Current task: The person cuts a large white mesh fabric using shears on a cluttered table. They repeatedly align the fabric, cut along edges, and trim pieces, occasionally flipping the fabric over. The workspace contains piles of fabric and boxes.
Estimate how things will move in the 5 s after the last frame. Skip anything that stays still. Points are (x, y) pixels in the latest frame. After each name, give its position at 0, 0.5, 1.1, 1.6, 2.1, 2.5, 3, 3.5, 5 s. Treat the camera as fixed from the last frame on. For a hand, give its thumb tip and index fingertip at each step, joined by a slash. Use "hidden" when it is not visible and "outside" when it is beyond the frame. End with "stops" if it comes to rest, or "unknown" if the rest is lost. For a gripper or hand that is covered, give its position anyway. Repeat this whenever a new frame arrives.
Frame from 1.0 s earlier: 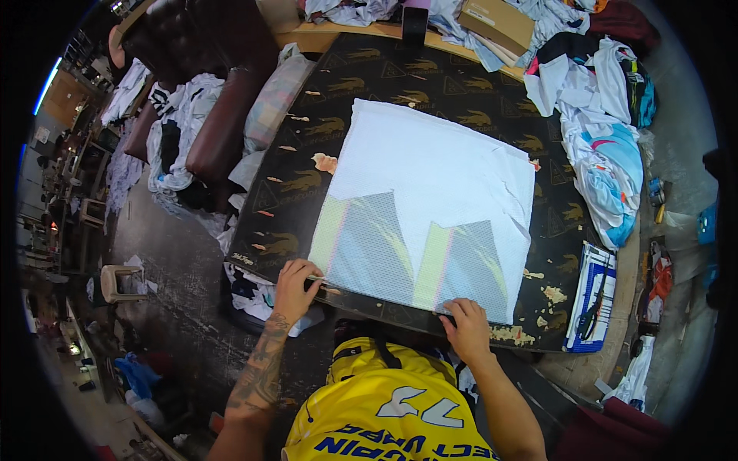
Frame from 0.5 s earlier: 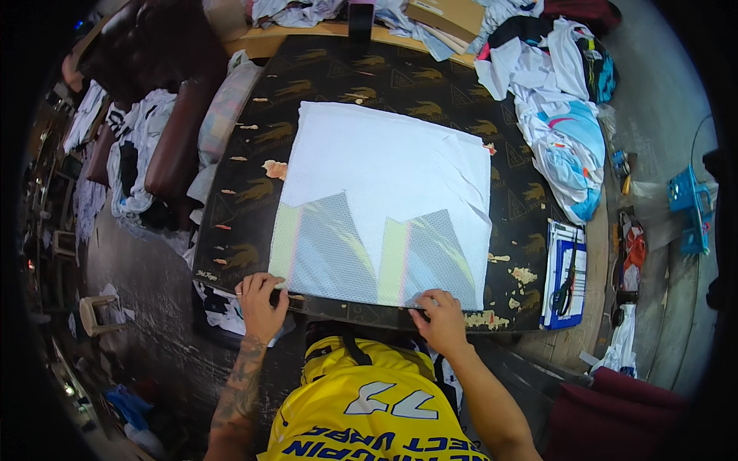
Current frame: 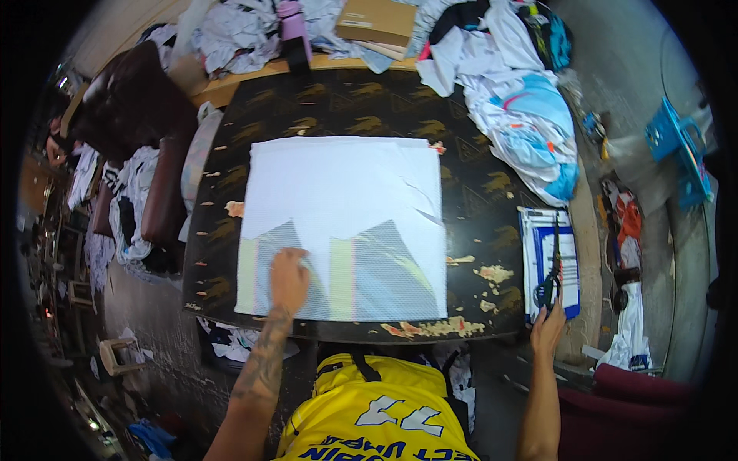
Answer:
large shears with dark green handles: (553, 274) (554, 262) (435, 371) (438, 349) (451, 331) (443, 307) (425, 281) (406, 254) (398, 212)
left hand: (300, 268)/(299, 255) (416, 327)/(414, 316) (417, 323)/(417, 315) (416, 330)/(422, 318) (414, 329)/(420, 317) (415, 331)/(422, 319) (415, 336)/(422, 322) (416, 339)/(418, 331) (418, 280)/(409, 257)
right hand: (538, 309)/(555, 296) (543, 286)/(552, 283) (415, 407)/(423, 401) (413, 384)/(424, 393) (438, 378)/(463, 383) (442, 358)/(464, 362) (424, 336)/(442, 337) (402, 305)/(421, 320) (449, 224)/(453, 208)

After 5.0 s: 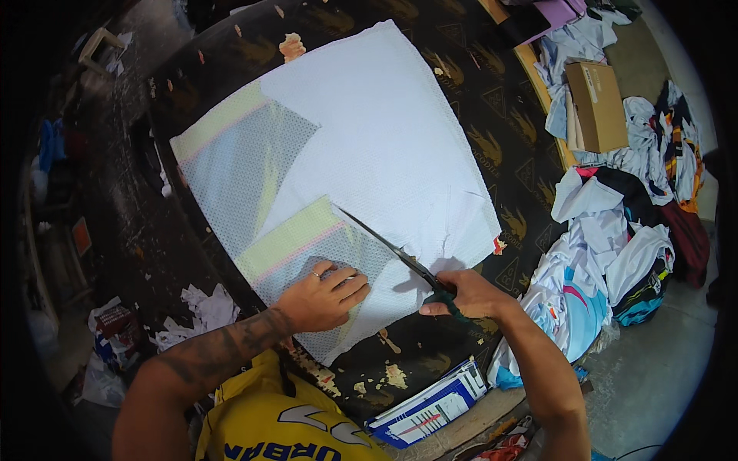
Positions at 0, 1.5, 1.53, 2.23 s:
large shears with dark green handles: (411, 262) (200, 312) (198, 308) (209, 275)
left hand: (344, 311)/(364, 289) (214, 234)/(222, 224) (214, 233)/(221, 224) (208, 219)/(224, 211)
right hand: (425, 314)/(443, 298) (164, 335)/(177, 344) (159, 322)/(173, 329) (160, 275)/(167, 299)

